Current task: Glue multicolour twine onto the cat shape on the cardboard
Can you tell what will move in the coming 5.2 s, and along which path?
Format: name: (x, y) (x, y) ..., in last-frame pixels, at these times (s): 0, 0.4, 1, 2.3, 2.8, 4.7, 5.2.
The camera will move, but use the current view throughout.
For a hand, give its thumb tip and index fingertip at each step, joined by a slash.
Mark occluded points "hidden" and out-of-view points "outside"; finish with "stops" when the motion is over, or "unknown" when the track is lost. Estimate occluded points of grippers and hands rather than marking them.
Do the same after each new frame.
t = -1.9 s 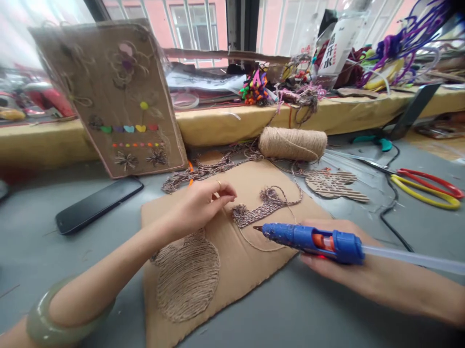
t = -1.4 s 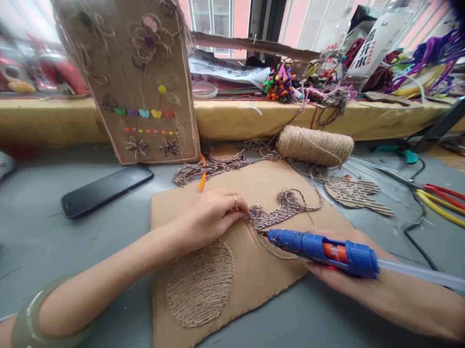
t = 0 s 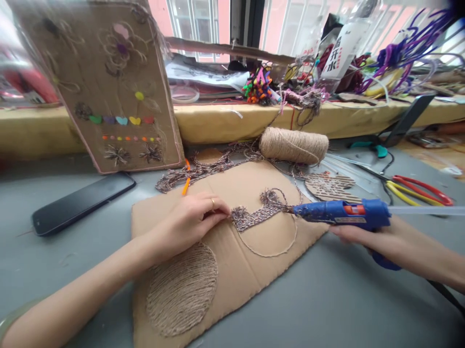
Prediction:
blue hot glue gun: hidden (352, 213) (384, 235) (348, 239) (331, 227) (348, 210) (354, 195)
left hand: (224, 213)/(230, 217) (353, 181)/(359, 186) outside outside (289, 150)/(291, 154) (243, 191)/(244, 191) (244, 191)/(244, 191)

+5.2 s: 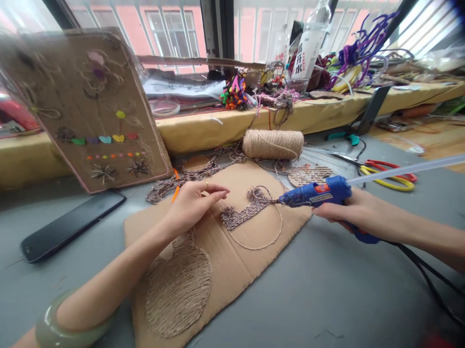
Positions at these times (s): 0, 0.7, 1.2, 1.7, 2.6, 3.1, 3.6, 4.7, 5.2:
blue hot glue gun: (329, 182) (336, 169) (334, 174) stops
spool of jute twine: (273, 145) (273, 145) (273, 145) (273, 145) (287, 151) (289, 134) (279, 134) stops
multicolour twine strand: (275, 201) (281, 200) (286, 207) (285, 198) (290, 186) (294, 207) (298, 227) (271, 196) (272, 197)
left hand: (229, 192)/(229, 192) (263, 196)/(260, 204) (281, 224)/(279, 228) (280, 230)/(284, 222) (266, 152)/(282, 140) (284, 126)/(290, 126) (295, 240)/(285, 251) (269, 204)/(272, 202) (267, 202)/(271, 203)

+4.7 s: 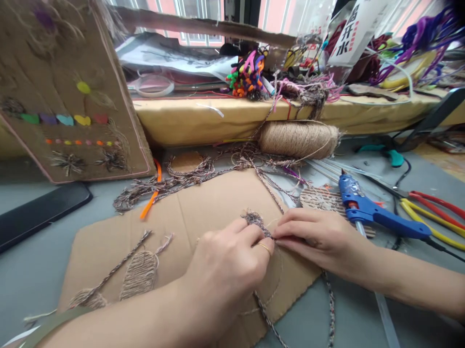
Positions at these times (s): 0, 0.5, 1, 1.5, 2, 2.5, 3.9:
multicolour twine strand: (270, 237) (271, 240) (272, 239) (270, 240) (269, 236) (270, 238) (241, 284)
left hand: (265, 245)/(270, 241) (263, 247)/(270, 244) (264, 248)/(270, 247) (263, 255)/(263, 255) (260, 260)/(261, 255) (260, 252)/(258, 257) (226, 275)/(236, 259)
right hand: (282, 237)/(273, 240) (284, 241)/(276, 240) (310, 249)/(292, 256) (299, 270)/(278, 247) (304, 246)/(286, 252) (304, 245)/(280, 249) (296, 262)/(264, 247)

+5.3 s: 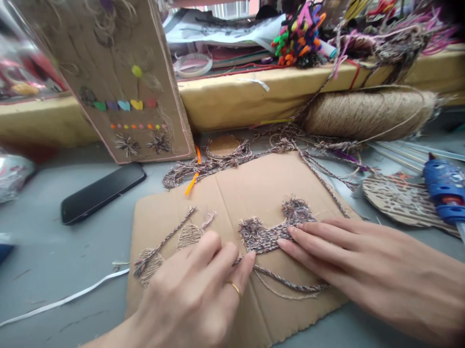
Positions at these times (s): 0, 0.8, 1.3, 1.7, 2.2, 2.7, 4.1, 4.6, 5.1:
multicolour twine strand: (265, 272) (263, 277) (265, 277) (266, 280) (263, 277) (260, 274) (275, 284) (276, 284) (284, 286)
left hand: (240, 276)/(253, 255) (236, 273)/(249, 256) (242, 275)/(245, 265) (240, 275)/(247, 263) (233, 279)/(242, 264) (231, 279)/(241, 266) (238, 270)/(268, 245) (238, 269)/(265, 244) (233, 264)/(260, 242)
right hand: (326, 271)/(284, 248) (315, 272)/(276, 251) (273, 235)/(280, 241) unknown

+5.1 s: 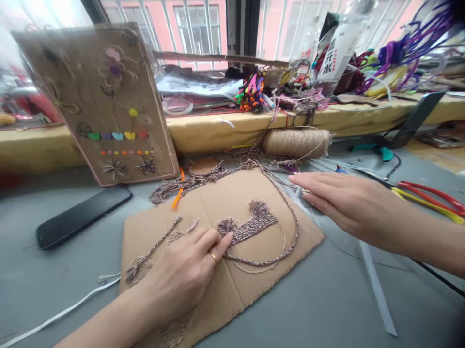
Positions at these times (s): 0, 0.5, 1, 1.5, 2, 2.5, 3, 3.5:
multicolour twine strand: (251, 263) (264, 302) (279, 225) (225, 283) (244, 288) (219, 283) stops
left hand: (213, 255)/(233, 235) (202, 291)/(231, 268) (193, 290)/(223, 257) (201, 282)/(219, 283) (206, 276)/(227, 269) (205, 282)/(216, 285) (204, 290)/(213, 287) (202, 299)/(211, 292)
right hand: (304, 202)/(286, 186) (279, 234)/(283, 231) (356, 110)/(342, 129) (237, 277)/(241, 284) (269, 270)/(263, 268) (230, 274)/(231, 284) (227, 279)/(231, 283) (238, 284)/(235, 283)

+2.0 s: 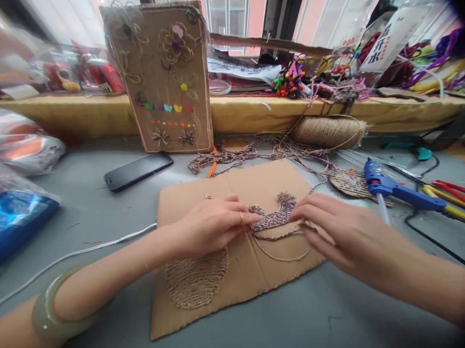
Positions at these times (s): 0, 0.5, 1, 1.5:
multicolour twine strand: (278, 237) (255, 232) stops
left hand: (247, 224)/(263, 223) (245, 228)/(253, 234) (249, 229)/(252, 234) (250, 233)/(249, 237)
right hand: (302, 226)/(295, 226) (264, 228)/(264, 236) (263, 230)/(263, 236) (271, 236)/(266, 237)

